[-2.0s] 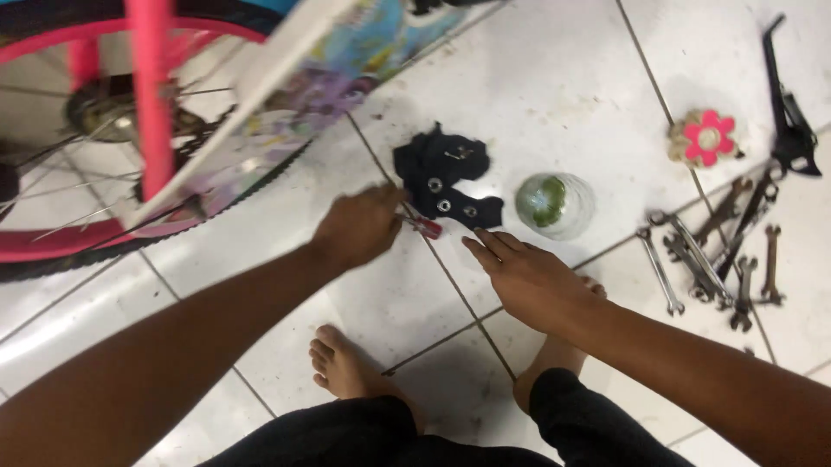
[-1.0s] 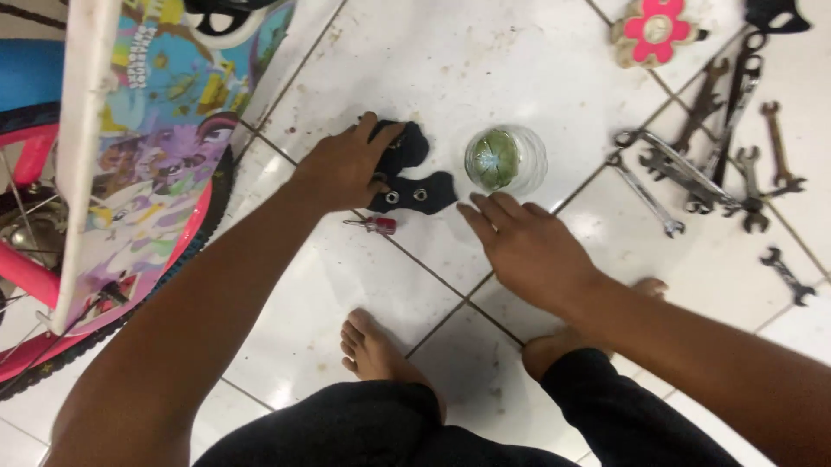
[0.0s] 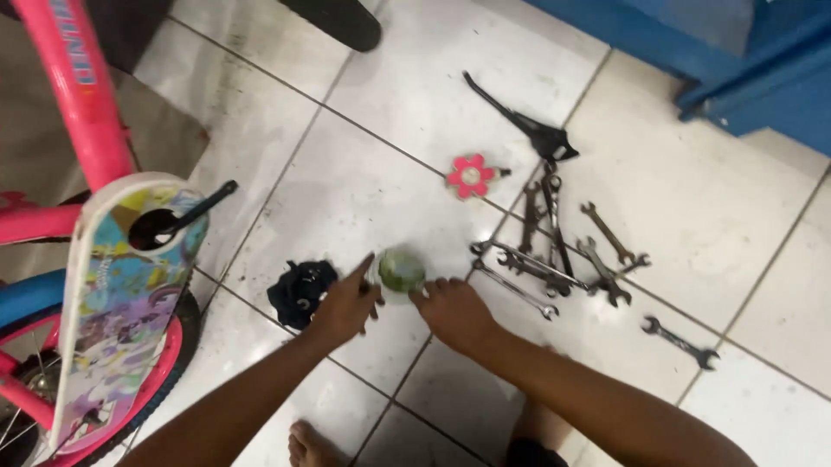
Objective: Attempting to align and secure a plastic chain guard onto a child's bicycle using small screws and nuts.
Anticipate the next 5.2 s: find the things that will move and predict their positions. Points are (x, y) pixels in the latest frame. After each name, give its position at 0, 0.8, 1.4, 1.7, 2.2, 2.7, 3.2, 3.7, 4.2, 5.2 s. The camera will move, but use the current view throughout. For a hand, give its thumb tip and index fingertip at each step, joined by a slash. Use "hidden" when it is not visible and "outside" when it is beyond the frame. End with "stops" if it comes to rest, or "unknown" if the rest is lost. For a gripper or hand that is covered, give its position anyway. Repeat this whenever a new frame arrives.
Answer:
black cloth: (301, 291) (301, 291) (301, 291) (301, 291) (285, 254) (300, 252) (387, 226) (462, 211) (511, 204) (533, 217)
drinking glass with green base: (400, 271) (605, 205) (648, 188) stops
pile of metal wrenches: (552, 253) (552, 253) (552, 253) (552, 253) (552, 253) (552, 253) (552, 253) (544, 205) (571, 206) (604, 211)
left hand: (376, 287)/(371, 258) (497, 261)/(496, 249) (475, 226)/(474, 212) (338, 247)/(313, 239) (270, 282)/(243, 276) (287, 273)/(271, 254) (377, 249)/(369, 223) (459, 236)/(460, 207) (505, 230)/(513, 201) (521, 222)/(537, 208)
right hand: (431, 299)/(424, 297) (634, 220)/(635, 213) (506, 209)/(518, 177) (387, 257)/(377, 225) (272, 284)/(243, 252) (290, 268)/(273, 249) (385, 241)/(375, 216) (466, 227)/(466, 204) (513, 222)/(519, 202) (545, 235)/(550, 219)

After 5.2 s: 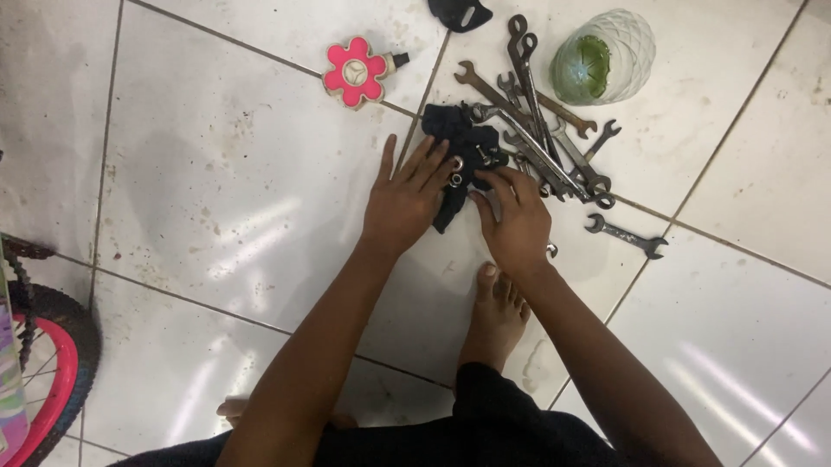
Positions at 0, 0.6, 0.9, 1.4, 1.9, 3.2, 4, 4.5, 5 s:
black cloth: (461, 153) (466, 153) (469, 144) (473, 141) (467, 131) (470, 133) (445, 161) stops
left hand: (444, 178)/(457, 158) (447, 177)/(464, 154) (466, 178)/(483, 152) (467, 178)/(472, 158) (482, 181)/(501, 157) (497, 160)/(499, 155) (448, 182)/(449, 173) (263, 312)/(263, 304) outside
right hand: (475, 192)/(477, 173) (515, 179)/(508, 168) (513, 177)/(511, 159) (520, 181)/(512, 157) (521, 180)/(511, 163) (522, 177)/(510, 170) (460, 190)/(448, 177) (297, 300)/(300, 290) (226, 435)/(245, 418)

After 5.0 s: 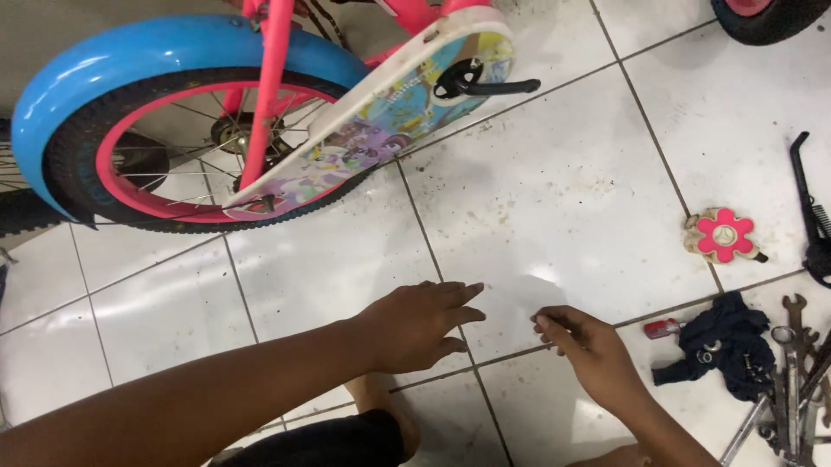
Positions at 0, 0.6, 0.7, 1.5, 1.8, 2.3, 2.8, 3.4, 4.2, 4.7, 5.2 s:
pink child's bicycle: (312, 78) (312, 78) (312, 78) (333, 18) (351, 18) (340, 17) (341, 10) (338, 17) (342, 18) (332, 13) (320, 7)
cartoon-printed plastic chain guard: (383, 117) (383, 117) (383, 117) (430, 141) (435, 142) (430, 148) (432, 146) (430, 152) (436, 151) (429, 150) (421, 147)
left hand: (461, 350)/(478, 315) (277, 241)/(278, 228) (209, 245)/(210, 236) (206, 212)/(178, 197) (206, 213)/(180, 199) (200, 215)/(173, 201) (201, 220)/(176, 212) (205, 224)/(181, 211) (206, 225)/(184, 210) (204, 226)/(178, 209) (204, 233)/(177, 214)
right hand: (548, 324)/(533, 324) (345, 245)/(360, 262) (326, 195)/(320, 230) (267, 99)/(316, 93) (392, 28)/outside (396, 8)/outside outside outside (406, 1)/outside outside outside

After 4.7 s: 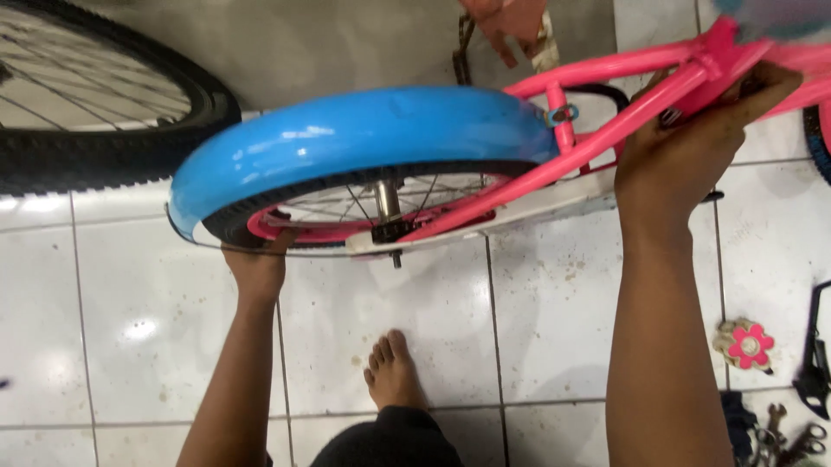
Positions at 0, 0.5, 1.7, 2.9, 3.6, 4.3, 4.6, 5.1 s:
pink child's bicycle: (643, 110) (629, 99) (591, 112) (587, 161) (595, 147) stops
cartoon-printed plastic chain guard: (539, 208) (533, 202) (489, 210) (483, 236) (518, 229) (527, 231) (463, 193) (463, 193)
left hand: (293, 232)/(269, 206) (291, 239)/(265, 210) (278, 255)/(222, 239) (385, 363)/(378, 307) (311, 300)/(308, 257) (347, 335)/(341, 330) (437, 365)/(430, 370) (511, 393)/(510, 379)
right hand: (673, 104)/(746, 60) (651, 77)/(727, 51) (579, 118)/(636, 104) (531, 245)/(549, 259) (318, 332)/(344, 350) (419, 426)/(442, 436) (486, 438)/(505, 437) outside/(613, 461)

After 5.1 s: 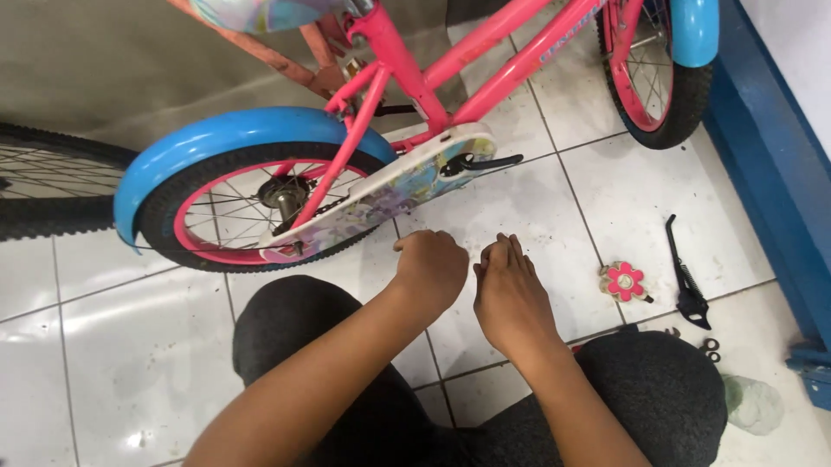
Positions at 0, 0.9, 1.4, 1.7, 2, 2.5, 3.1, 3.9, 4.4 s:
pink flower-shaped pedal: (623, 282) (623, 282) (623, 282) (623, 282) (623, 282) (623, 282) (632, 275) (585, 192) (569, 175)
left hand: (434, 266)/(435, 261) (474, 271)/(465, 280) (494, 270)/(484, 276) (523, 276)/(528, 239) (579, 310)/(591, 278) (674, 289)/(691, 282) (668, 270)/(674, 260) (571, 180)/(549, 190) (507, 213)/(504, 210)
right hand: (479, 268)/(486, 271) (503, 277)/(500, 262) (523, 273)/(522, 261) (567, 276)/(582, 282) (648, 370)/(677, 387) (682, 355)/(683, 351) (699, 342)/(708, 335) (586, 195)/(597, 174) (569, 174)/(582, 163)

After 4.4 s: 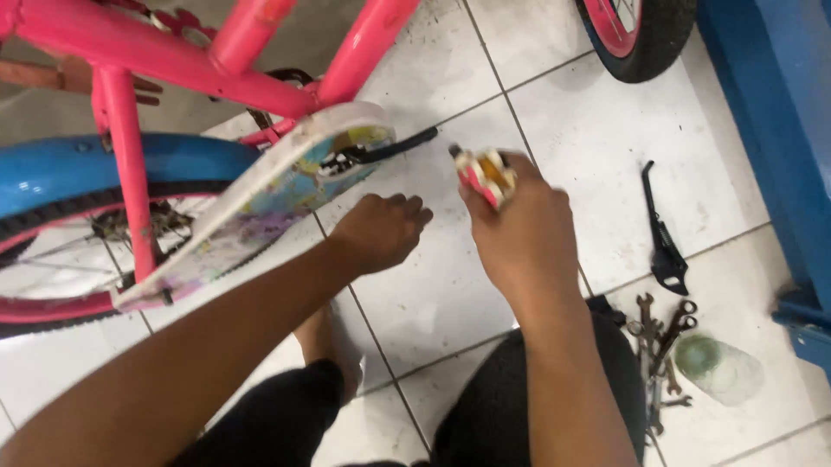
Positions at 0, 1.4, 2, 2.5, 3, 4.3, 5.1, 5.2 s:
pink flower-shaped pedal: (484, 176) (407, 257) (387, 283) (397, 286) (450, 251) hidden (343, 356) (343, 356)
cartoon-printed plastic chain guard: (266, 208) (323, 168) (320, 169) (329, 159) (344, 153) (300, 145) (273, 237) (270, 233)
left hand: (413, 227)/(412, 221) (303, 165)/(292, 128) (305, 167)/(295, 129) (307, 155)/(296, 114) (321, 146)/(310, 107) (288, 148)/(273, 105) (161, 335)/(131, 334) (157, 324)/(120, 310)
right hand: (465, 193)/(493, 166) (413, 276)/(408, 240) (401, 299)/(392, 262) (404, 304)/(402, 267) (455, 267)/(441, 239) (397, 280)/(395, 224) (360, 191)/(327, 165) (366, 179)/(335, 152)

